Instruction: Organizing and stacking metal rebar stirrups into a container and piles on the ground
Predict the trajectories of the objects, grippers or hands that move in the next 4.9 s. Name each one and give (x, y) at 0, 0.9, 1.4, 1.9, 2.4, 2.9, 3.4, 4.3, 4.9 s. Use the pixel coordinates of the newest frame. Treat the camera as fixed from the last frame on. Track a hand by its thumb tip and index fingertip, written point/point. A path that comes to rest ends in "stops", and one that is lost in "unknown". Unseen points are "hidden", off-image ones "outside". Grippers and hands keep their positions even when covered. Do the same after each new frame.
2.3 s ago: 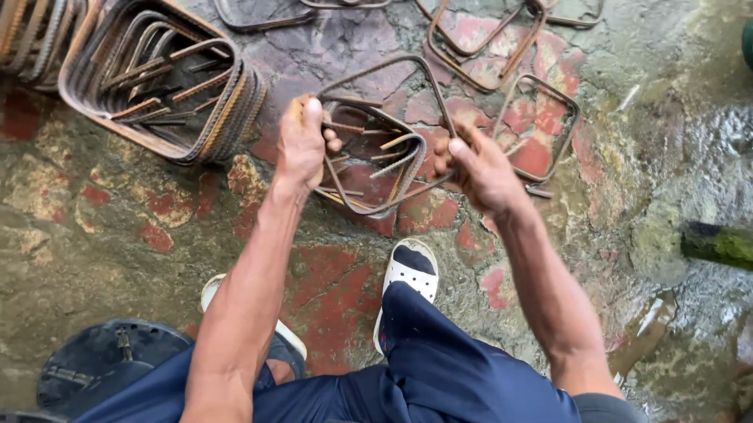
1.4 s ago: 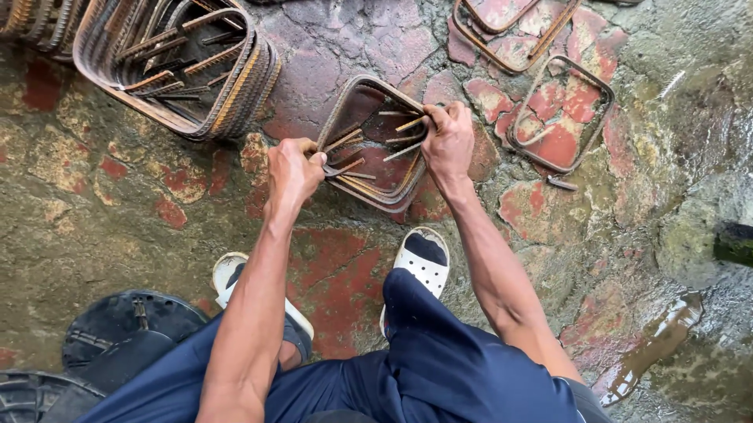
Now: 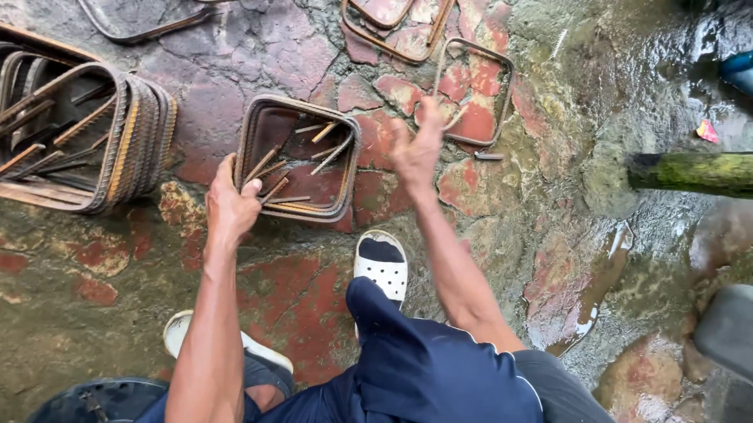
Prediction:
square rebar stirrup: (473, 92) (369, 135) (300, 159) (300, 152) (297, 151) (294, 154) (294, 154) hidden hidden
square rebar stirrup: (398, 21) (398, 21) (398, 21) (398, 21) (398, 21) outside (358, 46) (300, 148) (297, 158)
left hand: (254, 182)/(233, 156) (166, 111)/(243, 74) (244, 137)/(243, 114) (247, 119)/(251, 97) (247, 121)/(251, 99) (231, 118)/(217, 100) (215, 112)/(212, 96) (238, 169)/(231, 145) (236, 178)/(230, 159)
right hand: (389, 122)/(414, 99) (470, 93)/(447, 77) (351, 109)/(353, 115) (353, 114)/(355, 123) (347, 115)/(353, 123) (357, 42)/(369, 8) unknown

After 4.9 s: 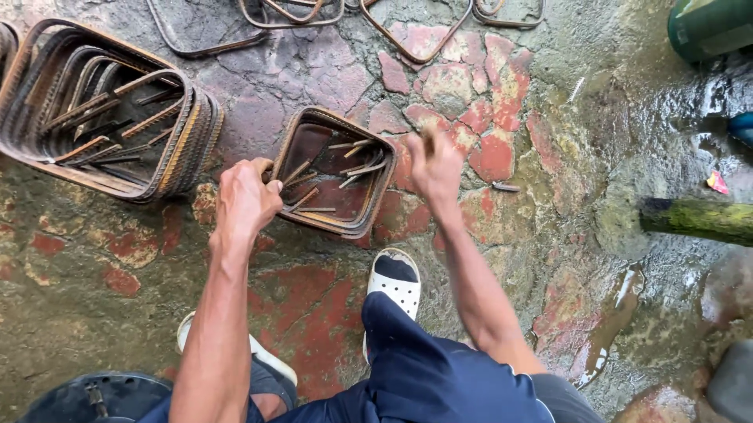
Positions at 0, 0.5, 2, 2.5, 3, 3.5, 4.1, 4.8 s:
square rebar stirrup: (416, 20) (420, 15) (359, 194) (342, 187) (338, 174) (338, 166) stops
square rebar stirrup: (509, 9) (509, 9) (509, 9) (509, 9) (509, 9) (509, 9) (509, 9) outside
left hand: (277, 182)/(272, 165) (266, 179)/(253, 164) (324, 143)/(331, 137) (306, 126)/(305, 120) (320, 111)/(319, 110) (316, 109)/(311, 99) (285, 101)/(277, 85) (236, 147)/(230, 134)
right hand: (405, 133)/(413, 131) (409, 75)/(416, 52) (420, 156)/(420, 127) (404, 176)/(409, 156) (395, 179)/(405, 161) (455, 102)/(462, 97) outside outside

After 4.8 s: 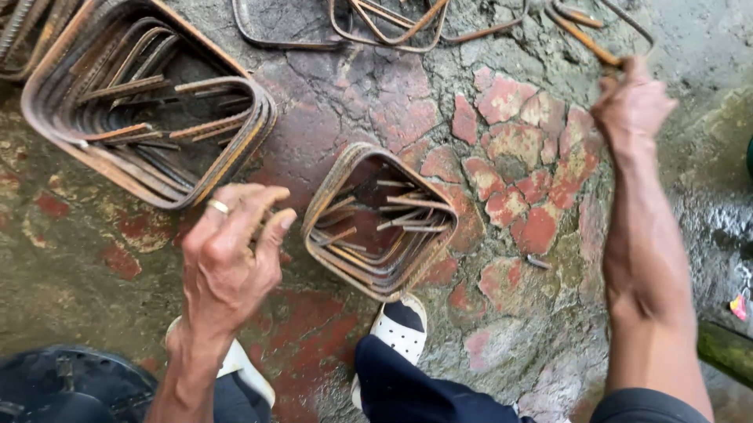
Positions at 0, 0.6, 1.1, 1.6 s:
square rebar stirrup: (600, 26) (591, 226) stops
large grey rebar stirrup: hidden hidden (639, 265) (457, 216)
left hand: (288, 215)/(285, 196) (485, 287)/(481, 264) (434, 208)/(466, 163) (304, 126)/(323, 150)

